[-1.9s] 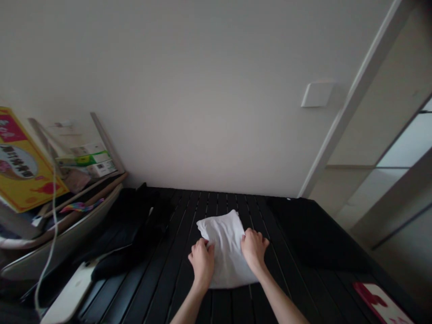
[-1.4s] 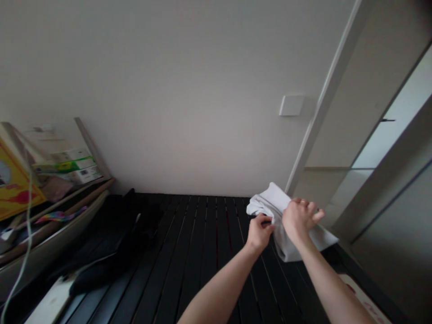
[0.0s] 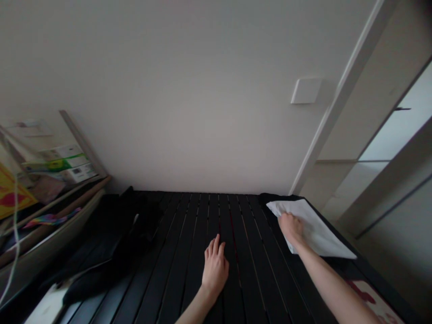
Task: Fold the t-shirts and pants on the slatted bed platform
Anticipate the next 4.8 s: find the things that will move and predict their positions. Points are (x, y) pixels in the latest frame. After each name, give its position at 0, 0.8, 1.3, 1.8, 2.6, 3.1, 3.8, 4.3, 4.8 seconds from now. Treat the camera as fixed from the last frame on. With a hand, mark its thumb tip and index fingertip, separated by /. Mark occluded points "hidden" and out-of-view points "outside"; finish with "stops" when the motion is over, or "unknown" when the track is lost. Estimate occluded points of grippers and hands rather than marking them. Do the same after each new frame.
black t-shirt with small logo: (108, 234) (108, 234) (115, 251) (216, 271) (216, 280) (211, 281) (226, 267) (228, 294) (220, 296)
left hand: (221, 261)/(225, 244) (122, 245)/(119, 232) (140, 233)/(145, 225) (180, 235)/(184, 232) (207, 242)/(212, 244) (184, 229)/(186, 219) (179, 239)/(182, 243) (166, 249)/(170, 248) (168, 257)/(171, 258)
right hand: (281, 216)/(285, 218) (232, 253)/(236, 240) (232, 254)/(236, 243) (252, 252)/(252, 235) (238, 251)/(237, 246) (244, 266)/(238, 255) (263, 221)/(267, 220) (273, 268)/(268, 258) unknown

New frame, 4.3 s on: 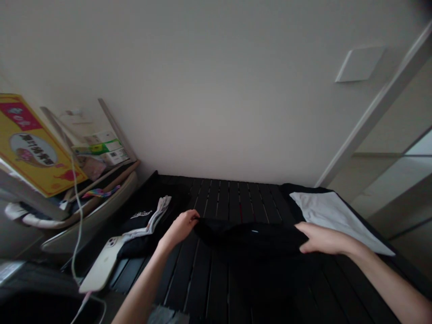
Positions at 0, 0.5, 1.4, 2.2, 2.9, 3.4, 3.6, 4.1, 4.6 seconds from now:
black t-shirt with small logo: (257, 265) (253, 264) (240, 228) (242, 226) (239, 213) (243, 211) (247, 221) (250, 244) (246, 246)
left hand: (198, 223)/(201, 222) (206, 227)/(207, 229) (206, 183)/(203, 174) (225, 198)/(223, 189) (218, 186)/(220, 181) (241, 240)/(248, 230) (241, 260)/(247, 253) (183, 247)/(196, 244) (199, 284)/(210, 269)

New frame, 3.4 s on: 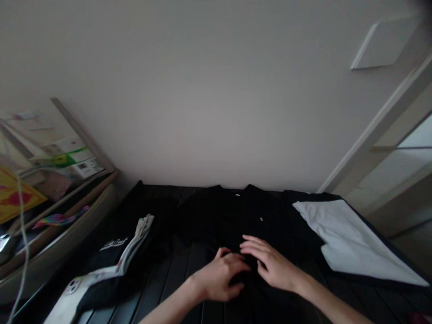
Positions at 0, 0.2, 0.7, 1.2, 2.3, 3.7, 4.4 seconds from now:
black t-shirt with small logo: (241, 238) (246, 254) (251, 297) (246, 293) (246, 284) (243, 280) (250, 278)
left hand: (239, 283)/(248, 267) (241, 316)/(247, 304) (162, 300)/(180, 291) outside (188, 237)/(189, 225) (170, 225)/(166, 204) (228, 263)/(234, 238)
right hand: (261, 261)/(242, 249) (276, 308)/(252, 300) (347, 313)/(324, 298) outside outside (296, 218)/(310, 206) (253, 254)/(253, 235)

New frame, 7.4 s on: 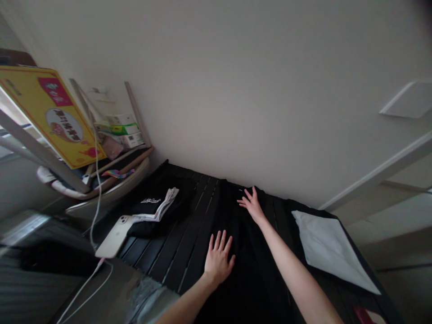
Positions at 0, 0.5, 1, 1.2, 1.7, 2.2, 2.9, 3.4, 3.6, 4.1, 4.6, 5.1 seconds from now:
black t-shirt with small logo: (247, 252) (243, 249) (242, 250) (241, 251) (239, 259) (235, 260) (231, 268) (235, 267) (234, 261) (235, 261) (237, 262) (236, 258)
left hand: (233, 257)/(233, 236) (233, 256)/(233, 236) (235, 230)/(241, 224) (245, 223)/(251, 220) (239, 201)/(245, 201) (223, 217)/(233, 206) (184, 311)/(207, 299) (208, 299)/(219, 293) (211, 295)/(215, 259) (214, 269)/(221, 261) (220, 252)/(214, 267) (221, 260)/(214, 247)
right hand: (246, 197)/(254, 188) (273, 286)/(273, 276) (270, 297)/(272, 288) (267, 288)/(269, 275) outside/(275, 316) outside outside (262, 309)/(253, 288) (259, 302)/(255, 276) (264, 302)/(249, 275) (270, 277)/(264, 272) (269, 257)/(263, 260)

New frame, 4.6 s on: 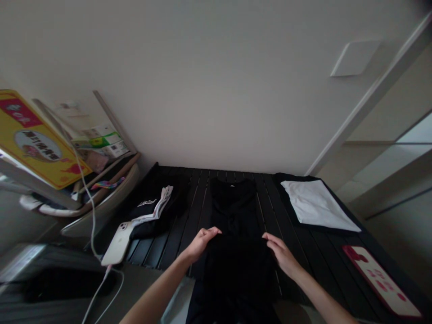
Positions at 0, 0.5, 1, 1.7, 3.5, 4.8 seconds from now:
black t-shirt with small logo: (238, 237) (237, 235) (237, 229) (232, 210) (325, 193) (322, 202)
left hand: (218, 229)/(216, 244) (221, 237)/(215, 229) (234, 249)/(231, 246) (227, 201)/(227, 191) (291, 192)/(296, 174) (152, 203)/(155, 203)
right hand: (267, 240)/(263, 239) (264, 224)/(261, 229) (263, 254)/(261, 244) (235, 201)/(238, 192) (332, 176)/(334, 172) (246, 217)/(250, 207)

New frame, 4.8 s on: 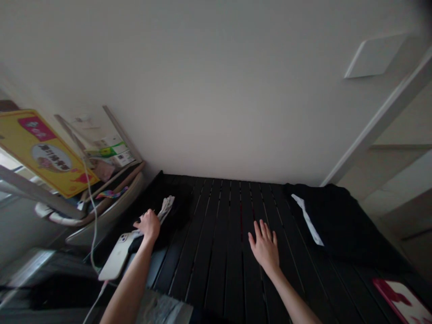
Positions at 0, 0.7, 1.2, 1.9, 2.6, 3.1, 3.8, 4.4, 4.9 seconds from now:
black Sunday Funday t-shirt: (143, 218) (240, 244) (233, 246) (240, 243) (241, 244) (245, 246) (246, 245) (245, 245) (260, 249)
left hand: (151, 216)/(155, 215) (207, 205)/(208, 201) (237, 245)/(232, 226) (200, 218)/(200, 211) (212, 246)/(209, 258) (208, 224)/(210, 214) (203, 221)/(202, 210) (202, 220)/(206, 211) (251, 214)/(248, 199)
right hand: (251, 235)/(256, 223) (259, 234)/(266, 222) (256, 233)/(258, 231) (277, 218)/(281, 211) (267, 256)/(266, 236) (214, 294)/(213, 271) (226, 282)/(226, 258) (215, 281)/(206, 260) (245, 282)/(252, 261)

